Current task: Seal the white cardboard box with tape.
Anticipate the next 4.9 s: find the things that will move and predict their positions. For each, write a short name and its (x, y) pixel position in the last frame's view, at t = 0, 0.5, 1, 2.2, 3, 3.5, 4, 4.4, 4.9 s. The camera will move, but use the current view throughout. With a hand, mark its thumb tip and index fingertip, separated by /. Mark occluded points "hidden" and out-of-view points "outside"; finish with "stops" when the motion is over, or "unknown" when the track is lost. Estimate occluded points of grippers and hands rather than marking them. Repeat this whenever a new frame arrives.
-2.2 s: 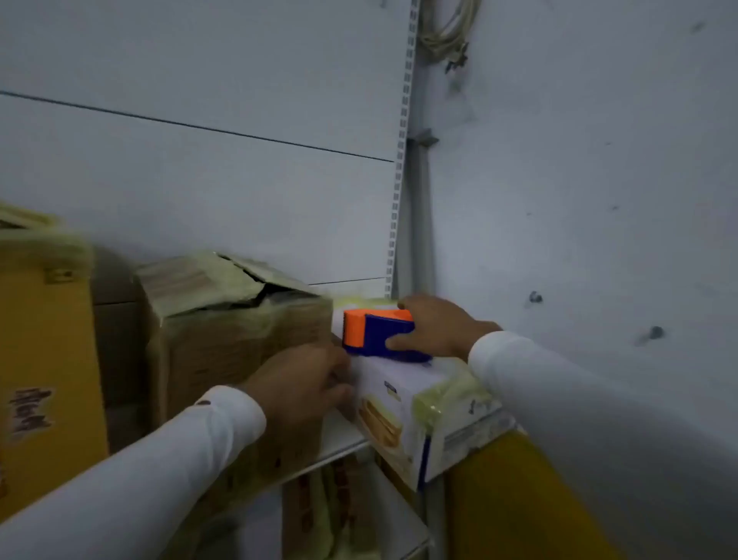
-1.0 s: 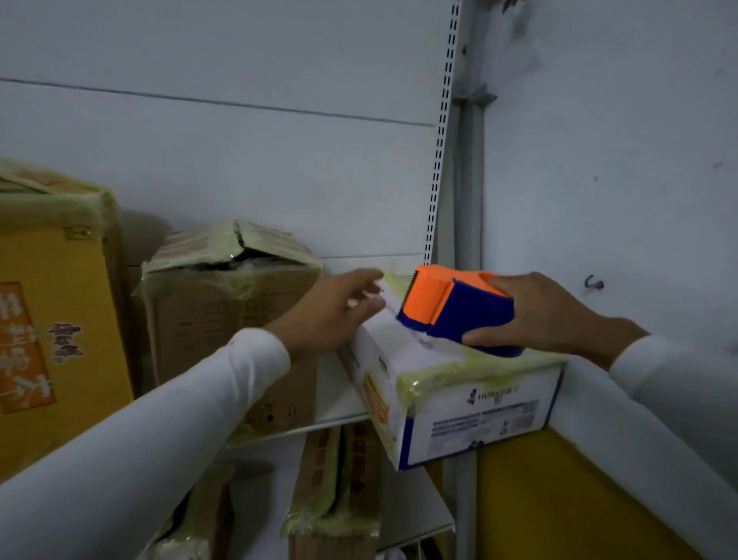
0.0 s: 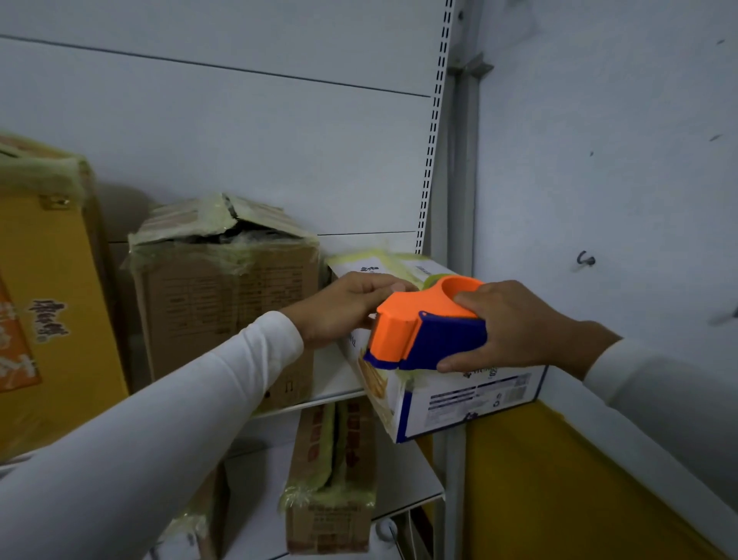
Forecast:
blue and orange tape dispenser: (429, 326) (426, 342) (422, 356) (420, 379) (433, 368) (428, 364) (454, 332) (451, 338) (444, 307)
left hand: (400, 281)/(419, 289) (413, 303)/(427, 291) (409, 303)/(425, 295) (398, 330)/(392, 347) (397, 322)/(397, 331) (403, 326)/(399, 312) (392, 315)/(404, 312) (393, 305)/(395, 308) (383, 271)/(386, 258)
right hand: (441, 366)/(448, 324) (439, 386)/(445, 339) (440, 403)/(433, 333) (434, 427)/(435, 361) (441, 409)/(453, 354) (436, 411)/(451, 355) (458, 368)/(480, 338) (461, 372)/(458, 340) (460, 335)/(456, 321)

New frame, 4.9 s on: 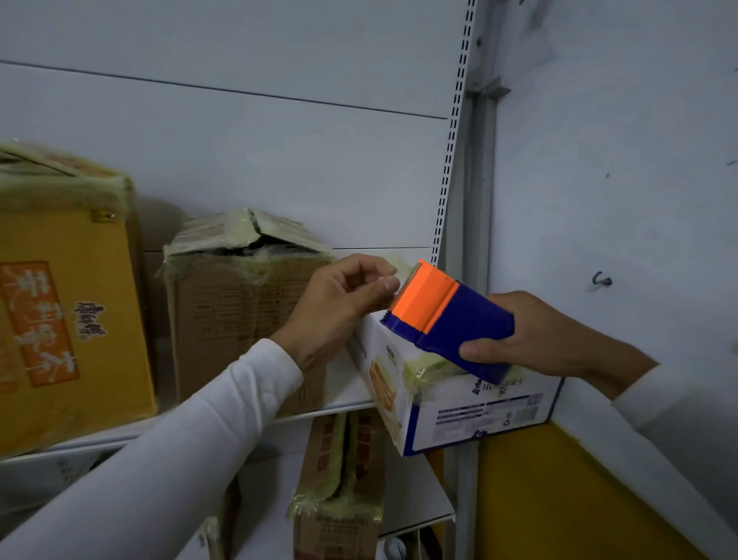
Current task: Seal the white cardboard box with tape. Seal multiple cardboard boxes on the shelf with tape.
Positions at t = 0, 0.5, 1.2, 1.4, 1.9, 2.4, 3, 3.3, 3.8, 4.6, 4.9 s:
blue and orange tape dispenser: (450, 322) (456, 346) outside outside outside (390, 527) (325, 536) (292, 548) (353, 537) (374, 511) (368, 539)
long brown box with red characters: (339, 487) (339, 487) (339, 487) (339, 487) (339, 487) (339, 487) (319, 456) (302, 465) (329, 464) (331, 472) (331, 472)
small taped box with white label: (221, 522) (221, 522) (221, 522) (221, 522) (221, 522) (221, 522) (221, 522) (220, 470) (236, 495) (237, 535) (237, 535)
left hand: (392, 286)/(395, 273) (381, 309)/(388, 298) (206, 534)/(218, 535) outside outside (312, 502)/(318, 506) (270, 484)/(274, 487) (240, 491)/(239, 495) (283, 497)/(287, 502) (272, 478)/(279, 478) (292, 463)/(300, 463)
right hand: (465, 350)/(461, 336) (470, 371)/(462, 359) outside outside outside (387, 544)/(388, 528) outside/(328, 544) outside (359, 555)/(356, 556) (377, 521)/(382, 534) (365, 550)/outside

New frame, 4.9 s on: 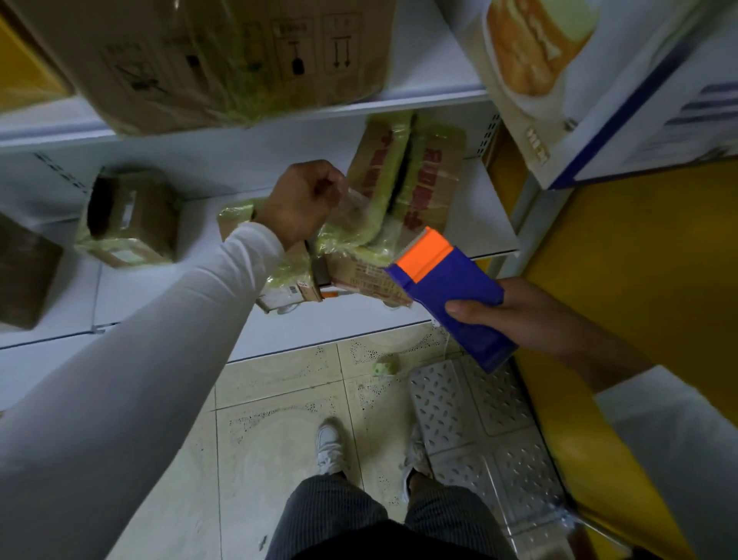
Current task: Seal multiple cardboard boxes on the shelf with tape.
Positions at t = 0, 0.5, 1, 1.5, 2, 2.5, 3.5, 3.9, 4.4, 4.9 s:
blue and orange tape dispenser: (452, 294) (415, 306) (367, 329) (357, 277) (369, 283) (391, 291) (424, 293) (452, 292) (464, 259) (458, 253)
long brown box with red characters: (392, 206) (392, 206) (392, 206) (392, 206) (392, 206) (414, 215) (425, 218) (417, 216) (387, 214) (377, 204)
left hand: (335, 193)/(348, 193) (362, 174)/(368, 181) (406, 129)/(408, 136) (417, 94)/(417, 104) (419, 105)/(423, 115) (417, 113)/(424, 119) (409, 122)/(415, 131) (387, 128)/(381, 131) (350, 168)/(353, 141) (403, 221)/(419, 201)
right hand: (450, 308)/(442, 314) (403, 315)/(401, 319) (347, 329)/(352, 350) (341, 271)/(340, 288) (357, 271)/(358, 295) (382, 280)/(378, 303) (414, 294)/(409, 302) (443, 293)/(440, 297) (456, 262)/(454, 270) (446, 253)/(447, 263)

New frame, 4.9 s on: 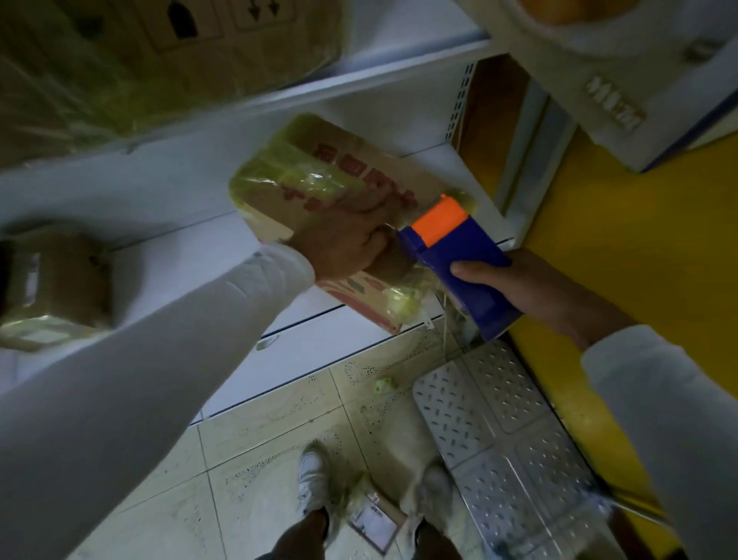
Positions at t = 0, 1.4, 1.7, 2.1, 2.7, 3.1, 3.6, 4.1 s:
blue and orange tape dispenser: (464, 263) (504, 330) (516, 324) (496, 323) (443, 321) (431, 321) (461, 263) (441, 254)
long brown box with red characters: (352, 219) (357, 216) (355, 213) (333, 220) (323, 221) stops
left hand: (387, 234)/(400, 205) (419, 265)/(402, 204) (413, 252)/(401, 212) (370, 291)/(374, 221) (360, 297)/(384, 300) (295, 326)/(315, 326) (269, 308)/(280, 310) (314, 291)/(288, 259)
right hand: (450, 267)/(451, 277) (492, 331)/(519, 345) (509, 328)/(551, 346) (500, 340)/(508, 340) (458, 345)/(455, 326) (449, 343)/(453, 327) (466, 290)/(479, 264) (439, 274)/(457, 263)

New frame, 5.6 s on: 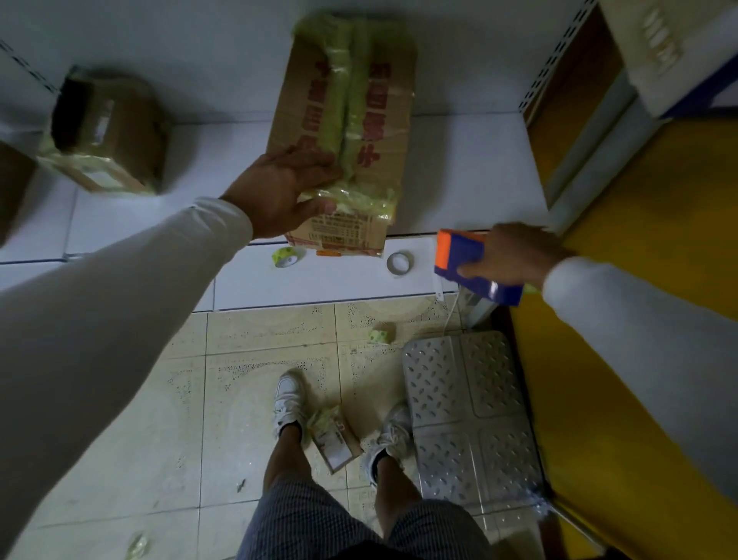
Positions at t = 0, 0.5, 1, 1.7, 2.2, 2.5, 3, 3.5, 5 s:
blue and orange tape dispenser: (475, 266) (486, 252) (474, 253) (490, 258) (482, 256) (478, 257) (440, 243) (426, 238) (492, 215)
long brown box with red characters: (343, 136) (339, 134) (367, 155) (362, 153) (363, 140) (415, 131) stops
left hand: (337, 200)/(334, 166) (395, 203)/(389, 165) (302, 209)/(319, 182) (321, 183)/(355, 165) (355, 211)/(373, 162) (379, 203)/(399, 153) (376, 203)/(394, 211) (334, 183)/(344, 193) (384, 190)/(386, 124)
right hand: (456, 263)/(491, 261) (477, 256)/(491, 269) (470, 259)/(479, 266) (490, 270)/(495, 272) (486, 270)/(488, 274) (478, 272)/(494, 278) (441, 264)/(454, 264) (430, 257)/(448, 258) (481, 223)/(499, 238)

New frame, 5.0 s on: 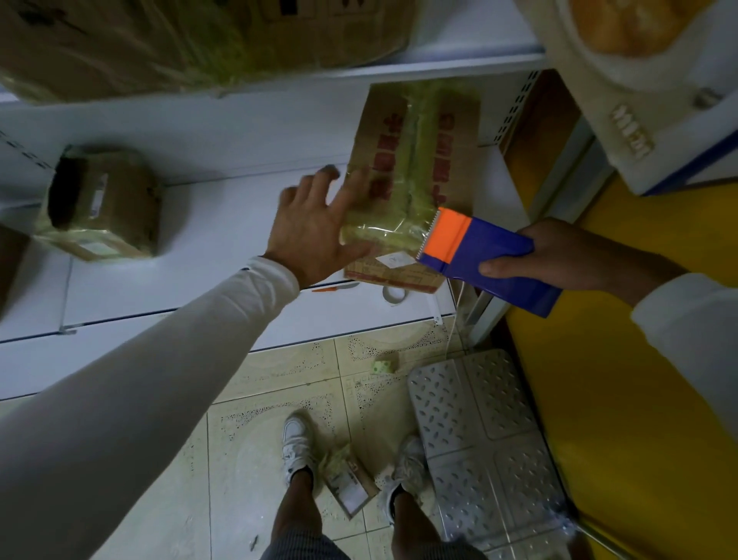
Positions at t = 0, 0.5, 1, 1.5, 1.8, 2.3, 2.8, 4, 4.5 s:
blue and orange tape dispenser: (489, 259) (557, 274) (532, 278) (544, 315) (551, 311) (575, 325) (554, 318) (417, 491) (406, 496)
long brown box with red characters: (413, 185) (419, 182) (421, 182) (422, 185) (424, 185) (428, 187) (448, 191) (431, 271) hidden
left hand: (382, 241)/(377, 180) (410, 236)/(418, 207) (448, 247)/(438, 213) (470, 254)/(468, 206) (477, 251)/(480, 205) (493, 258)/(502, 209) (446, 249)/(450, 202) (336, 497)/(339, 450) (335, 492)/(336, 466)
right hand: (479, 268)/(497, 278) (553, 286)/(567, 288) (512, 280)/(545, 290) (528, 314)/(569, 332) (538, 311)/(581, 335) (562, 327)/(600, 354) (547, 326)/(557, 343) (404, 488)/(405, 504) (399, 491)/(399, 507)

